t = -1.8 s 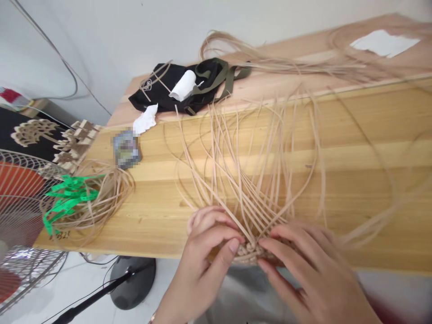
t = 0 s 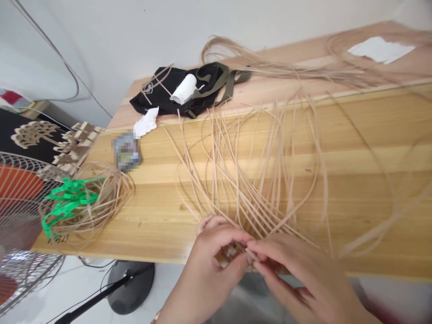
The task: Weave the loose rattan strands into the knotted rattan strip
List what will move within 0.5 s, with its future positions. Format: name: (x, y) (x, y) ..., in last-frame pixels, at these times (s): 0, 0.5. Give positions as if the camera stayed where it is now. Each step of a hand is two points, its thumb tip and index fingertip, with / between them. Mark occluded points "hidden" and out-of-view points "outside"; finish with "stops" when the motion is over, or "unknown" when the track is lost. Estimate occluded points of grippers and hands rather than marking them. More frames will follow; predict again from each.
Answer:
right hand: (264, 259)/(247, 255) (267, 269)/(257, 283)

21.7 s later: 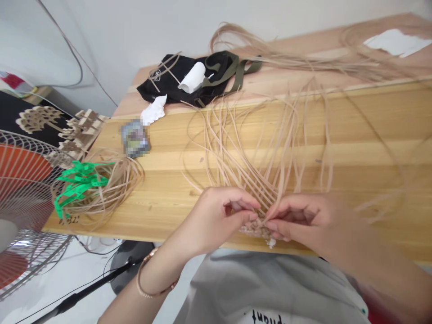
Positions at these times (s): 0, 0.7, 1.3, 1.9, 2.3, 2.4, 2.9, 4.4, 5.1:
knotted rattan strip with loose strands: (262, 227) (262, 225) (262, 226) (262, 223) (256, 215) (253, 217) (256, 223) (259, 224) (259, 227)
left hand: (254, 214)/(262, 213) (260, 216)/(260, 212) (264, 219)/(268, 211) (249, 223)/(265, 215) (239, 217)/(268, 196) (234, 219)/(263, 200) (236, 223)/(250, 218) (245, 219)/(257, 227) (238, 223)/(257, 222)
right hand: (266, 224)/(265, 227) (268, 213)/(266, 218) (267, 203)/(265, 212) (286, 219)/(280, 221) (261, 218)/(252, 221) (260, 218)/(255, 223) (262, 216)/(256, 220) (250, 206)/(255, 217) (253, 209)/(251, 218)

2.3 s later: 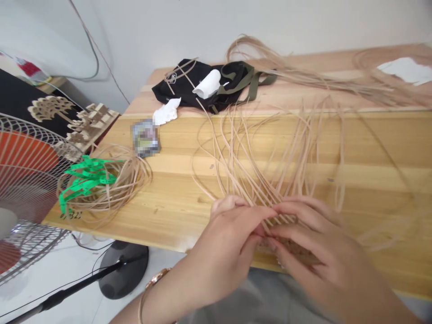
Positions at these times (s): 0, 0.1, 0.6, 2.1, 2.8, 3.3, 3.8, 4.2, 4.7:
knotted rattan strip with loose strands: (270, 232) (267, 234) (270, 240) (272, 242) (271, 245) (270, 238) (263, 236) (265, 238) (268, 242)
left hand: (252, 232)/(285, 215) (246, 234)/(281, 218) (248, 239)/(264, 235) (258, 234)/(271, 245) (250, 238)/(270, 239) (258, 228)/(266, 230) (250, 227)/(261, 223) (264, 252)/(265, 240) (266, 259)/(265, 247)
right hand: (275, 235)/(265, 237) (274, 235)/(268, 240) (276, 234)/(269, 237) (262, 222)/(268, 234) (264, 224)/(262, 233) (272, 226)/(265, 231) (268, 232)/(261, 245) (272, 236)/(265, 245) (276, 239)/(277, 249)

